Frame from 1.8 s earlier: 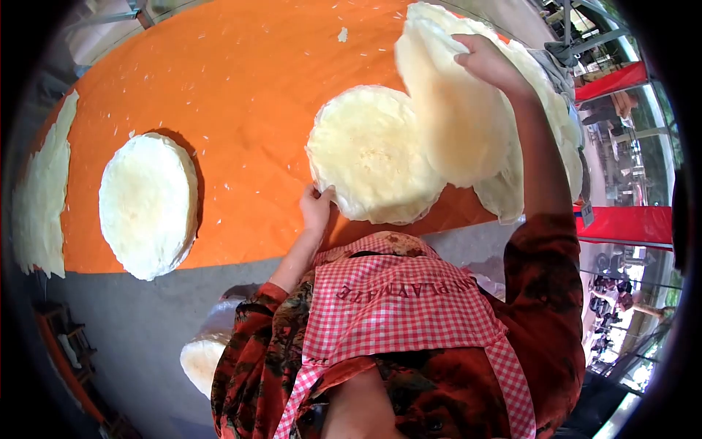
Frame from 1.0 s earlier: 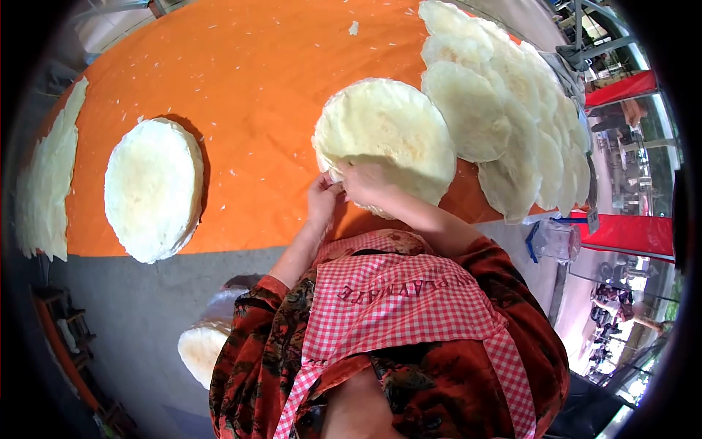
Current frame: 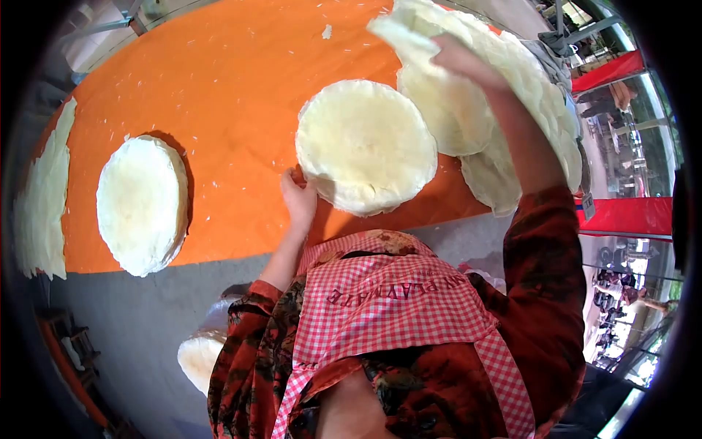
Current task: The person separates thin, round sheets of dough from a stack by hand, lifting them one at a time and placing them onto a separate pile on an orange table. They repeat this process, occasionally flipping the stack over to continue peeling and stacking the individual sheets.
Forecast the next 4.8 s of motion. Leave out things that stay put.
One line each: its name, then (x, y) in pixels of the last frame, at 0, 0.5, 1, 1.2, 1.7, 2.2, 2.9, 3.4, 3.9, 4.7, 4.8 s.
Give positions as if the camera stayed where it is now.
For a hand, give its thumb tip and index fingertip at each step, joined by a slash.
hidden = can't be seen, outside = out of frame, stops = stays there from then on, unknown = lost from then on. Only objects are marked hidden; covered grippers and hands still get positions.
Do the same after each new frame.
thin stack of round dough sheets: (365, 147) (368, 156) (366, 155) (367, 148) (365, 146) (363, 146) (369, 145) (383, 142) (383, 144) stops
thin round dough sheet: (408, 46) (394, 115) (394, 120) (387, 113) (366, 143) (363, 144) (368, 144) (385, 140) (390, 146) stops
left hand: (312, 179)/(299, 170) (335, 159)/(328, 152) (340, 186)/(335, 182) (336, 188)/(333, 186) (331, 190)/(332, 189) (334, 187)/(337, 183) (322, 194)/(311, 188) (334, 200)/(339, 200) (333, 193)/(333, 185) (332, 199)/(334, 198) (331, 197)/(332, 196)
right hand: (432, 62)/(424, 53) (379, 141)/(377, 134) (381, 142)/(378, 136) (391, 109)/(384, 104) (352, 179)/(350, 176) (347, 192)/(338, 171) (361, 176)/(346, 170) (355, 195)/(360, 189) (346, 190)/(342, 169) (339, 202)/(334, 175) (340, 203)/(335, 175)

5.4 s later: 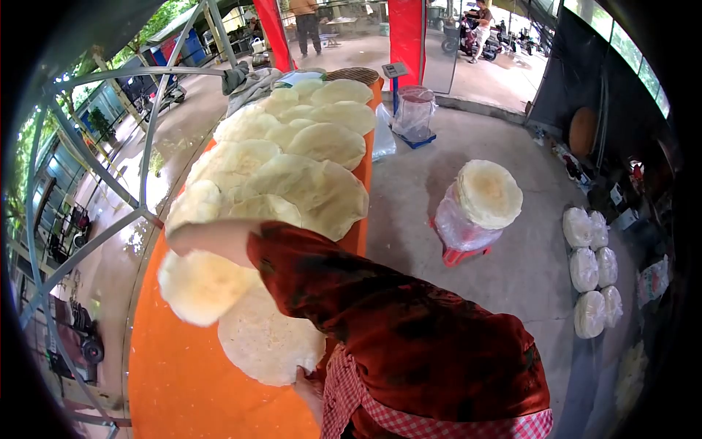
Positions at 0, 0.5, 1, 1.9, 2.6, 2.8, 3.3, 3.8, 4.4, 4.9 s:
thin stack of round dough sheets: (271, 335) (275, 337) (267, 336) (277, 332) (269, 341) (267, 344) (266, 344) (266, 343) (263, 348) (231, 363)
thin round dough sheet: (206, 280) (239, 321) (265, 335) hidden hidden hidden hidden hidden hidden hidden
left hand: (297, 368)/(295, 366) (294, 368)/(291, 366) (296, 369)/(291, 365) (300, 372)/(293, 369) (303, 372)/(298, 370) (301, 372)/(297, 370) (304, 371)/(299, 370) (302, 372)/(297, 371) (300, 372)/(291, 372) (270, 398)/(264, 394)
right hand: (185, 256)/(184, 252) (264, 338)/(258, 344) (304, 364)/(289, 360) (304, 282)/(307, 278) (232, 333)/(229, 342) (233, 333)/(234, 340) (233, 334)/(233, 339) (233, 329)/(229, 330) (245, 357)/(230, 347) (192, 354)/(179, 348)

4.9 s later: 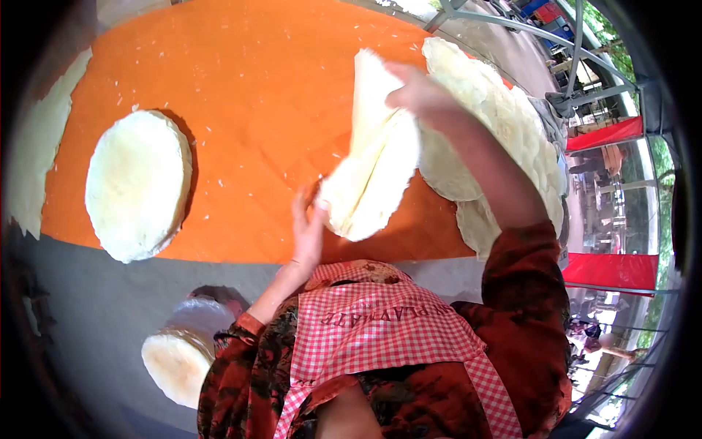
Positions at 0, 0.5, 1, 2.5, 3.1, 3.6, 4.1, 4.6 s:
thin stack of round dough sheets: (373, 154) (319, 145) (317, 154) (90, 172) (121, 188) (129, 184) stops
left hand: (325, 205)/(314, 187) (253, 171)/(270, 167) (279, 192)/(265, 177) (64, 224)/(63, 216) (101, 238)/(99, 236) (109, 234)/(98, 234) stops
right hand: (387, 102)/(377, 77) (384, 167)/(378, 151) (390, 142)/(377, 145) (139, 118)/(142, 104) (157, 148)/(161, 137) (171, 159)/(193, 148) (169, 162)/(182, 166) (154, 166)/(162, 158)

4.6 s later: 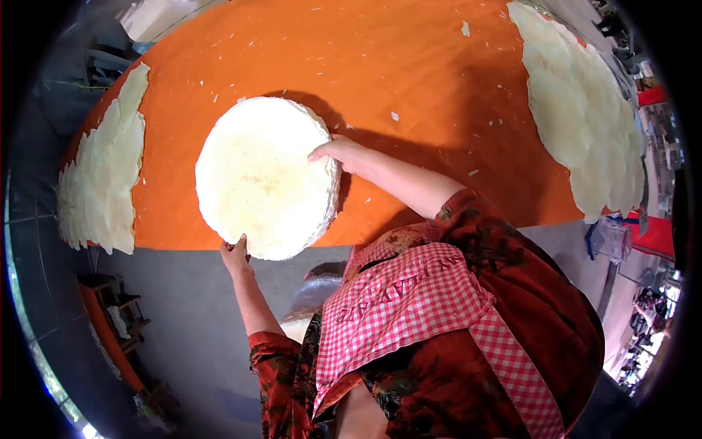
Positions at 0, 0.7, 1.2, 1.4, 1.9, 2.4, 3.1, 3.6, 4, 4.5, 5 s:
thin stack of round dough sheets: (263, 178) (466, 144) hidden hidden hidden hidden hidden hidden hidden hidden hidden
thick stack of white dough sheets: (268, 179) (453, 147) stops
loose bunch of pale dough sheets: (557, 121) (557, 121) (557, 121) (557, 121) (572, 120) (587, 168) (586, 170) (603, 168) (611, 170) (616, 173) (646, 169)
left hand: (244, 234)/(231, 234) (412, 198)/(390, 183) (489, 200)/(475, 175) (493, 199)/(483, 176) (572, 192)/(568, 190) (584, 197)/(577, 193) (585, 187)/(578, 185) (591, 185)/(586, 181) (607, 191)/(605, 189) (612, 196)/(608, 197) (635, 194)/(632, 194)
right hand: (310, 157)/(308, 147) (513, 147)/(502, 135) (536, 152)/(535, 148) (579, 153)/(580, 153) (603, 140)/(600, 139) (611, 178)/(611, 175) (607, 190)/(607, 187) (630, 175)/(627, 165) (626, 180)/(626, 174) (635, 181)/(631, 174) (665, 172)/(663, 163)

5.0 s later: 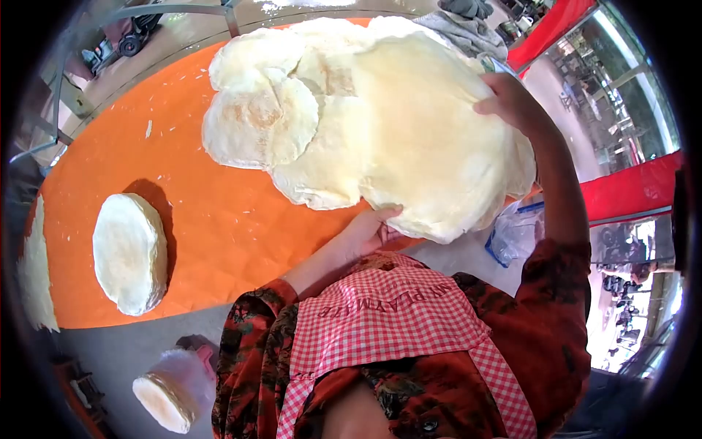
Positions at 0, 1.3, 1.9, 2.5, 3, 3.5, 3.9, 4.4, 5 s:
loose bunch of pale dough sheets: (433, 137) (328, 144) (352, 188) stops
dough sheets with browned patch: (258, 121) (258, 121) (258, 121) (236, 72) (259, 61) (246, 54) (327, 73) (328, 69) (313, 31)
left hand: (400, 206)/(407, 206) (300, 197)/(298, 199) (227, 183)/(224, 183) (222, 180)/(218, 179) stops
right hand: (481, 110)/(473, 94) (375, 132)/(379, 128) (401, 162)/(406, 159) (260, 39)/(263, 36) (296, 46)/(301, 45) (276, 36)/(278, 35) (371, 65)/(375, 62) (368, 58)/(366, 54) (354, 32)/(356, 27)

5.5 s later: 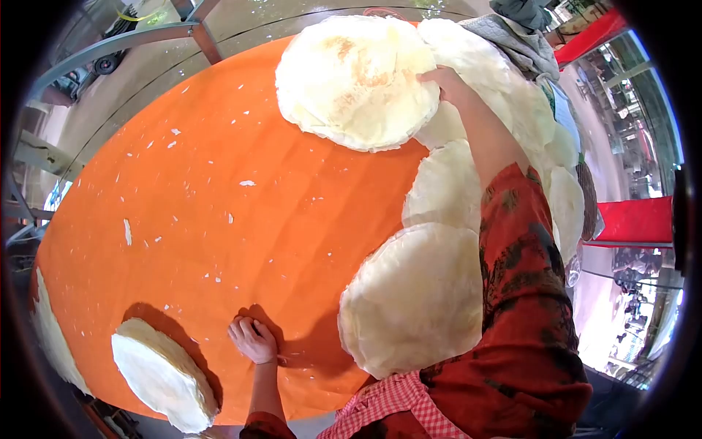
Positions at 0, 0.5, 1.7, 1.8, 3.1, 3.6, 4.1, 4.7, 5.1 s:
loose bunch of pale dough sheets: (414, 300) (414, 300) (434, 367) (419, 375) outside stops
dough sheets with browned patch: (356, 82) (407, 209) (411, 314) (395, 320) (393, 343) (396, 345) outside outside outside
left hand: (254, 322)/(251, 322) (254, 326)/(251, 327) (364, 373)/(344, 357) (346, 379)/(327, 362) (329, 358)/(320, 347) (316, 363)/(315, 357) outside outside outside
right hand: (415, 77)/(415, 71) (571, 123)/(562, 93) (455, 346)/(453, 331) (439, 353)/(438, 334) (465, 338)/(468, 341) (465, 335)/(469, 336) outside outside outside

